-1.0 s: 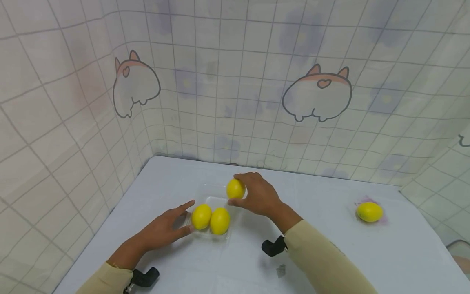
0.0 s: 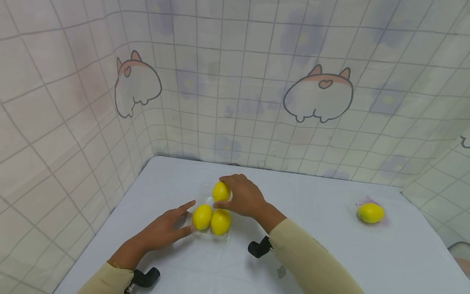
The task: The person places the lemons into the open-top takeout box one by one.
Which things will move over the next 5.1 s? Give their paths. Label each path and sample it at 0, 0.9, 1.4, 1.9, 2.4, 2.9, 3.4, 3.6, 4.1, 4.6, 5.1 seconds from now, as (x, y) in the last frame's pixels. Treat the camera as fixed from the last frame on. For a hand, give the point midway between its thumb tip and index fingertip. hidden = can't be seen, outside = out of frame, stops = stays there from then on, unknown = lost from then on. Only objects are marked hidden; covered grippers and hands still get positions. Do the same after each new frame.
yellow lemon: (221, 193) (211, 194) (210, 195) (211, 199) stops
right hand: (218, 191) (208, 192) (208, 193) (207, 195) (211, 192) (226, 192) (236, 193) (242, 194) (255, 193) (275, 195) (296, 195)

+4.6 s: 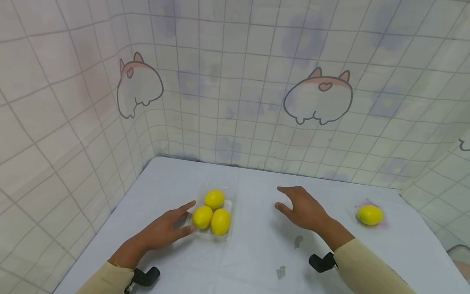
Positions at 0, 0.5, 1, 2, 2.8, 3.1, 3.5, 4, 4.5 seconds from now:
yellow lemon: (370, 215) (370, 215) (370, 215) (370, 215) (370, 215) (369, 214) (369, 214) (368, 215) (355, 212)
right hand: (275, 196) (295, 196) (314, 197) (341, 199) (359, 203) (363, 207) (364, 210) (362, 212) (349, 208)

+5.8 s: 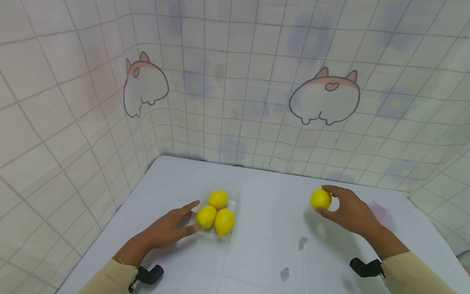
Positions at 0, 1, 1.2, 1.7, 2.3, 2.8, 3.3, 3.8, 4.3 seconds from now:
yellow lemon: (320, 199) (297, 195) (292, 194) (279, 191) (264, 192) (254, 193) (244, 194) (235, 196) (231, 198)
right hand: (315, 197) (293, 193) (289, 192) (276, 189) (262, 190) (252, 191) (242, 192) (233, 193) (230, 192)

